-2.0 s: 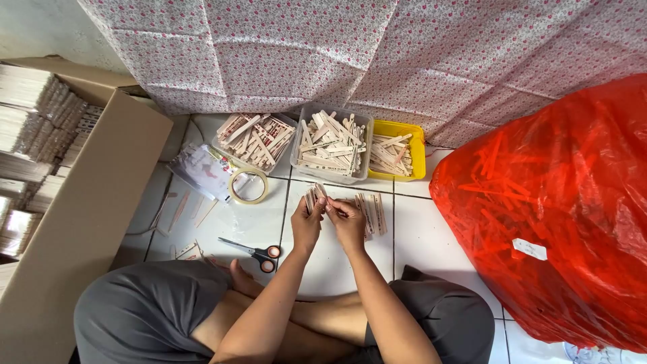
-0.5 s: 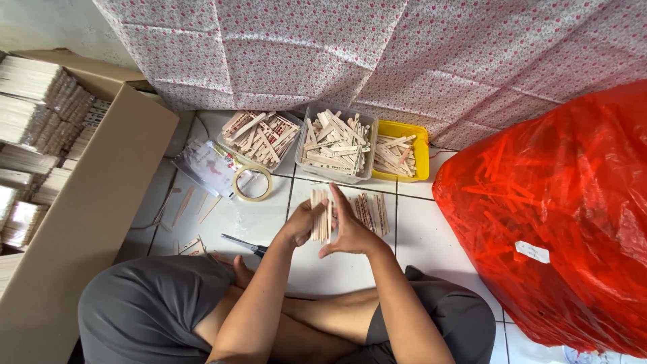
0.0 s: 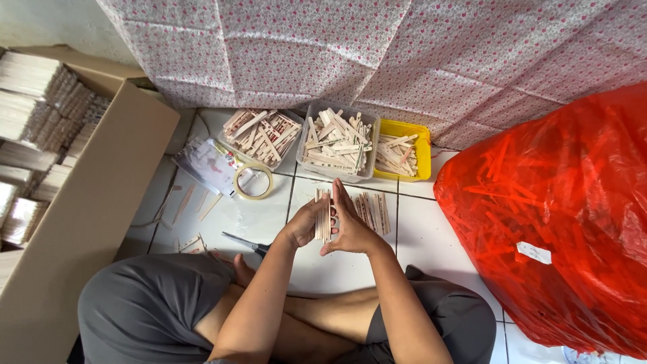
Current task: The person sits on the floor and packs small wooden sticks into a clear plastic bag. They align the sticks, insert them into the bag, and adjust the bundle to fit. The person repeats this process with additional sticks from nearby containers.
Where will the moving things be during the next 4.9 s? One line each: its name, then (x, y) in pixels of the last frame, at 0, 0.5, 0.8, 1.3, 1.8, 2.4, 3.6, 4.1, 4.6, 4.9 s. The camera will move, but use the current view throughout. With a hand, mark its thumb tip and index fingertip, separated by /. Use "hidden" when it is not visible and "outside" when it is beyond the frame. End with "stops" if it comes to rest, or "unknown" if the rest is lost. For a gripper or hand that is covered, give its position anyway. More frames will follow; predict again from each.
handful of wooden sticks: (364, 211) (364, 211) (364, 211) (364, 211) (362, 211) (348, 215) (339, 207) stops
left hand: (328, 193)/(335, 203) (336, 203)/(335, 207) (337, 204)/(336, 210) (322, 197)/(332, 213) (322, 201)/(320, 207) (335, 200)/(334, 207) (335, 196)/(333, 199) stops
right hand: (316, 256)/(333, 182) (314, 263)/(338, 182) (313, 257)/(342, 180) (314, 251)/(329, 183) (361, 211)/(367, 205) (347, 211)/(347, 206) (337, 206)/(339, 193) (335, 206)/(336, 196) (335, 203)/(336, 193) (332, 209)/(335, 200)

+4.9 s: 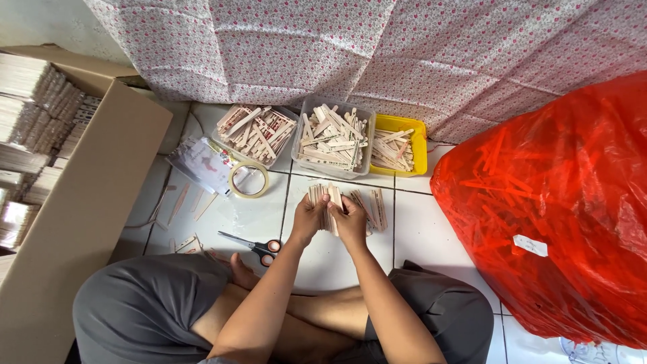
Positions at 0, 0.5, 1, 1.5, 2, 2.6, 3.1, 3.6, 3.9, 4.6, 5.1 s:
left hand: (328, 192)/(327, 198) (329, 192)/(328, 196) (330, 192)/(328, 196) (329, 190)/(327, 193) (330, 191)/(330, 193) (326, 191)/(328, 194) (332, 194)/(329, 198) (336, 200)/(334, 202) (339, 207)/(336, 202) (324, 191)/(323, 192) (314, 188)/(317, 190)
right hand: (328, 206)/(330, 197) (331, 201)/(333, 192) (333, 198)/(334, 193) (333, 202)/(331, 199) (330, 202)/(331, 194) (327, 202)/(331, 194) (329, 206)/(330, 200) (318, 259)/(334, 182) (316, 258)/(332, 183) (317, 220)/(329, 205) (314, 216)/(312, 207)

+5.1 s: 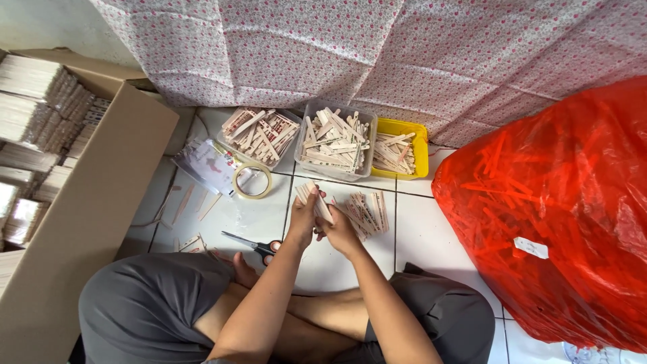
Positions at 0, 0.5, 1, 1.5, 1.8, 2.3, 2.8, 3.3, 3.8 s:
bundle of wooden sticks: (314, 204) (314, 206) (313, 207) (336, 204) (361, 188) (361, 188) (330, 217) (323, 224) (318, 227)
clear plastic bag: hidden hidden hidden hidden hidden hidden (288, 192) (306, 203) (303, 203)
left hand: (316, 190)/(320, 191) (315, 185)/(317, 182) (299, 187)/(303, 190) (310, 189)/(320, 189) (282, 225)/(282, 199) (281, 194)/(275, 174) (307, 205)/(290, 179) (305, 191)/(305, 194) (269, 175)/(313, 190)
right hand: (316, 217)/(314, 209) (315, 229)/(316, 220) (323, 206)/(335, 193) (343, 194)/(346, 201) (374, 179)/(375, 188) (377, 181)/(376, 189) (331, 192)/(336, 204) (320, 197)/(321, 209) (326, 197)/(328, 206)

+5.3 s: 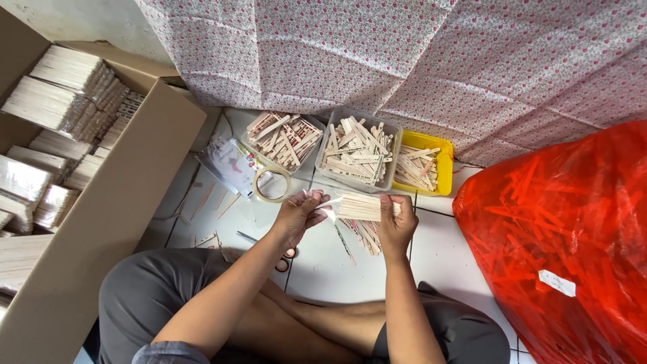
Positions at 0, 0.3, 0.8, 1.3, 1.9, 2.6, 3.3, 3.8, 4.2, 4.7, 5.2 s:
bundle of wooden sticks: (367, 208) (356, 207) (310, 197) (317, 191) (301, 198) (291, 198) stops
clear plastic bag: (321, 204) (331, 199) (312, 189) (317, 190) (305, 202) (297, 202) stops
left hand: (319, 192)/(322, 195) (327, 199)/(325, 194) (328, 196)/(331, 198) (341, 208)/(338, 209) (317, 193)/(310, 192) (305, 188)/(295, 187) stops
right hand: (387, 196)/(387, 200) (376, 200)/(377, 204) (312, 229)/(322, 199) (329, 219)/(334, 199) (321, 226)/(316, 206) (370, 224)/(376, 220) (374, 208)/(368, 205) (374, 207)/(368, 206) (379, 206)/(377, 197) (379, 204)/(375, 201) (378, 204)/(368, 210)

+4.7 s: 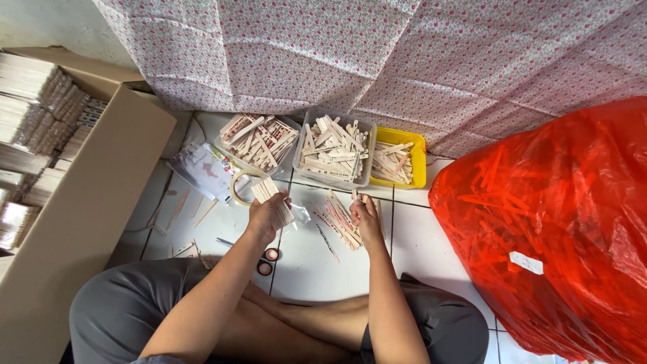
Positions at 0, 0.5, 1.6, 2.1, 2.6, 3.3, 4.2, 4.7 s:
bundle of wooden sticks: (272, 202) (272, 202) (270, 201) (270, 200) (268, 197) (291, 205) (280, 197) (293, 204)
clear plastic bag: (279, 205) (278, 205) (275, 204) (275, 203) (274, 200) (293, 208) (284, 199) (295, 205)
small bunch of wooden sticks: (356, 205) (355, 208) (333, 217) (334, 216) (310, 226) (314, 219) (310, 214) (307, 214)
left hand: (287, 191)/(275, 192) (287, 190)/(276, 192) (284, 187)/(273, 190) (284, 188)/(271, 191) (280, 184)/(270, 188) (316, 207)/(294, 193) (307, 199)/(283, 186) (317, 205)/(300, 193)
right hand: (358, 200)/(353, 198) (357, 200)/(348, 206) (331, 215)/(327, 203) (334, 211)/(326, 202) (312, 232)/(301, 224) (311, 225)/(324, 196) (315, 230)/(318, 204) (310, 225)/(312, 205)

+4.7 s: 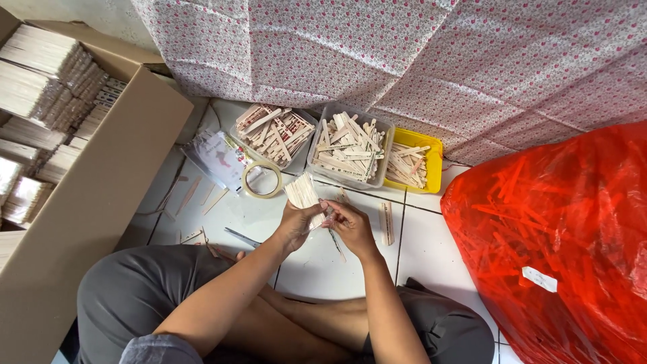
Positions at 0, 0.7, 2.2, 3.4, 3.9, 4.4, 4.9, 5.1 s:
bundle of wooden sticks: (305, 200) (314, 214) (295, 200) stops
clear plastic bag: (307, 202) (317, 217) (296, 203) stops
few wooden sticks: hidden hidden (362, 196) (374, 199) stops
left hand: (330, 203)/(313, 190) (337, 222)/(321, 199) (312, 202)/(297, 189) stops
right hand: (321, 223)/(324, 203) (332, 209)/(327, 213) (359, 203)/(355, 197) (369, 202)/(368, 198) (373, 200)/(371, 197) (373, 199)/(369, 195) (368, 199)/(362, 192) (370, 197)/(365, 198)

